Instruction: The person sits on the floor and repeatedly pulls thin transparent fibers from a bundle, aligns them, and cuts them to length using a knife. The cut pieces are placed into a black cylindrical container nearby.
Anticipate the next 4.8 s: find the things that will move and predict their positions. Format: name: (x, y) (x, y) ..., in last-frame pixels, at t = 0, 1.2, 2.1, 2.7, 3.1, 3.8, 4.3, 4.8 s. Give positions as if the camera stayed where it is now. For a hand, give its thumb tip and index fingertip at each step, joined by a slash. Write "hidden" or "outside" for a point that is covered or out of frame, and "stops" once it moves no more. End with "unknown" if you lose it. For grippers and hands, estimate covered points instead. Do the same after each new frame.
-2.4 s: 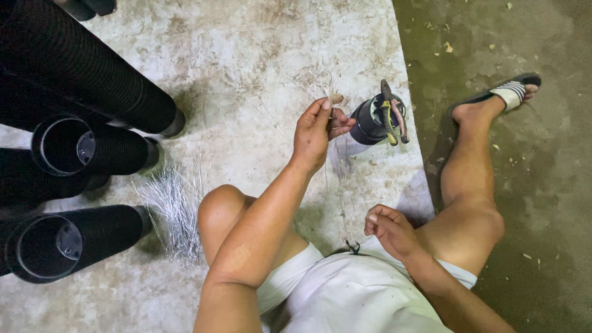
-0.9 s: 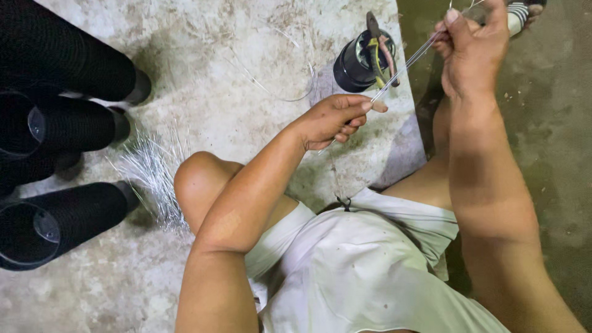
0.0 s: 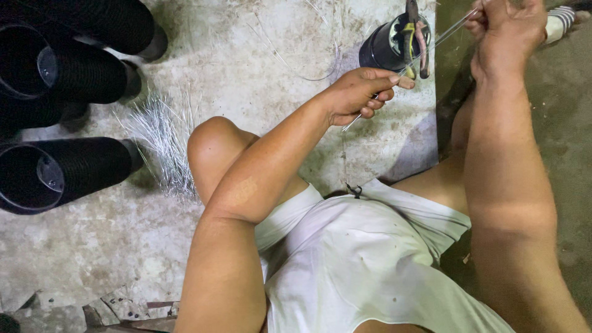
small bunch of thin silver wires: (421, 56) (434, 67) (413, 100) (413, 103) (411, 108) (395, 113) (400, 109) (399, 109)
left hand: (395, 80)/(411, 87) (405, 99)/(400, 89) (415, 101)/(407, 103) (412, 107)/(419, 97) (420, 111)/(426, 101) (410, 116)/(410, 113) (403, 110)/(403, 111) (407, 106)/(408, 102)
right hand: outside (457, 55)/(459, 58) (423, 92)/(422, 97) (421, 102)/(417, 105) (441, 111)/(433, 109) (435, 117)/(426, 117) (421, 115)/(426, 111) (408, 117)/(413, 112)

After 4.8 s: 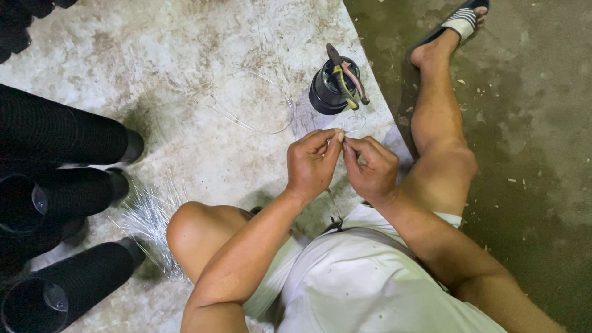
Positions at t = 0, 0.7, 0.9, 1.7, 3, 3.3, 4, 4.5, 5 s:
small bunch of thin silver wires: (336, 140) (342, 145) (333, 152) (344, 144) (333, 146) (332, 145) (339, 160) (335, 154) (310, 163)
left hand: (341, 136)/(341, 132) (343, 150)/(345, 146) (345, 157)/(348, 153) (343, 145)/(348, 134) (333, 148)/(339, 139) (331, 147)/(337, 137) (342, 164)/(347, 158) (340, 156)/(339, 157) (339, 168)/(344, 158)
right hand: (347, 144)/(348, 139) (354, 137)/(352, 137) (359, 142)/(355, 146) (361, 148)/(356, 152) (353, 152)/(351, 155) (348, 153)/(349, 152) (350, 152)/(351, 156) (354, 157)/(355, 148) (357, 164)/(359, 157)

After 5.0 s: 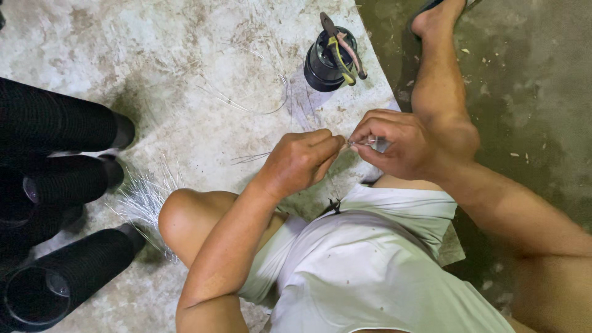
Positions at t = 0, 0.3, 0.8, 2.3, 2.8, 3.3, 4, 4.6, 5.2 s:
small bunch of thin silver wires: (305, 150) (301, 151) (295, 151) (286, 154) (283, 150) (284, 150) (282, 151) (285, 151) (291, 158)
left hand: (337, 155)/(342, 144) (338, 159)/(344, 146) (339, 159)/(346, 147) (339, 166)/(350, 153) (343, 163)/(347, 155) (338, 163)/(347, 150) (344, 162)/(350, 154) (346, 162)/(350, 157) (359, 183)/(362, 176)
right hand: (356, 149)/(357, 143) (358, 157)/(357, 154) (358, 152)/(354, 155) (360, 149)/(359, 157) (359, 152)/(362, 159) (371, 157)/(370, 144) (364, 160)/(367, 153) (370, 160)/(370, 153) (379, 187)/(377, 182)

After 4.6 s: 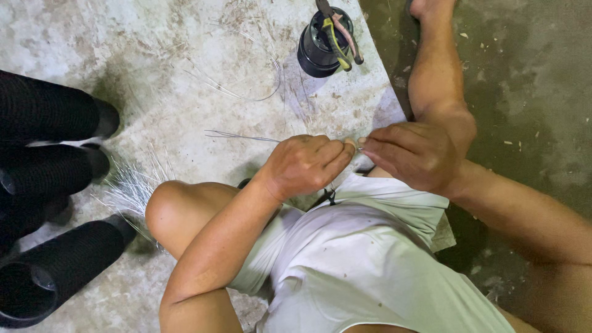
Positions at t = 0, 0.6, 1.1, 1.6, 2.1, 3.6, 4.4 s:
small bunch of thin silver wires: (279, 142) (286, 148) (291, 150) (299, 151) (371, 159) (348, 50) (354, 20)
left hand: (343, 153)/(348, 147) (357, 174)/(360, 168) (358, 177)/(364, 170) (361, 178)/(371, 171) (363, 166)/(368, 159) (320, 103)/(322, 101) (312, 95)/(308, 87)
right hand: (368, 151)/(368, 143) (376, 178)/(375, 173) (376, 179)/(376, 180) (380, 183)/(379, 186) (387, 166)/(385, 157) (370, 43)/(347, 49) (343, 62)/(365, 37)

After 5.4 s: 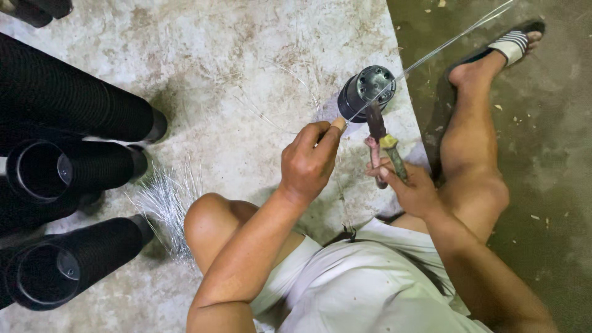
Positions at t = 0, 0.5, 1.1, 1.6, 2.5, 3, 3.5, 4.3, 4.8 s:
small bunch of thin silver wires: (413, 67) (415, 80) (407, 80) (405, 78) (407, 83) (408, 79) (410, 79) (407, 77) (403, 73)
pliers with yellow-green and pink handles: (382, 143) (375, 162) (373, 161) (373, 161) (374, 162) stops
left hand: (336, 134)/(340, 123) (338, 141)/(341, 129) (335, 143)/(339, 129) (338, 140)/(339, 134) (342, 138)/(340, 135) (343, 136)/(346, 140) stops
right hand: (384, 171)/(375, 169) (377, 193)/(368, 182) (378, 191)/(375, 181) (380, 188)/(380, 185) (377, 191)/(368, 177) (378, 190)/(373, 184) (378, 189)/(373, 181) stops

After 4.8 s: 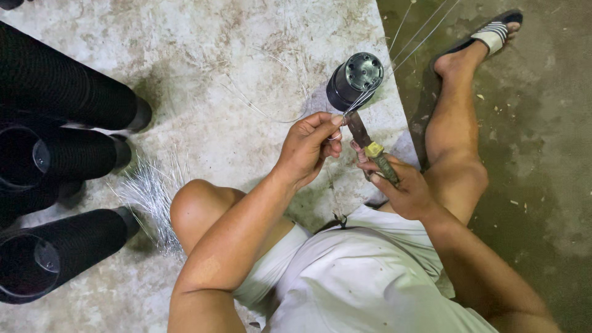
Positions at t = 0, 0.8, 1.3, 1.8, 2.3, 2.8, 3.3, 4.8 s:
small bunch of thin silver wires: (396, 59) (374, 61) (396, 67) (397, 66) (399, 66) (402, 67) (402, 67) (386, 59)
pliers with yellow-green and pink handles: (371, 150) (374, 152) (377, 154) (377, 155) (377, 153) (377, 152) (376, 150) (381, 98)
right hand: (374, 178)/(364, 167) (379, 184)/(368, 179) (378, 183)/(367, 167) (379, 181)/(369, 168) (378, 178)/(370, 167) (375, 172)/(368, 162) (374, 169)/(368, 161) (379, 120)/(385, 121)

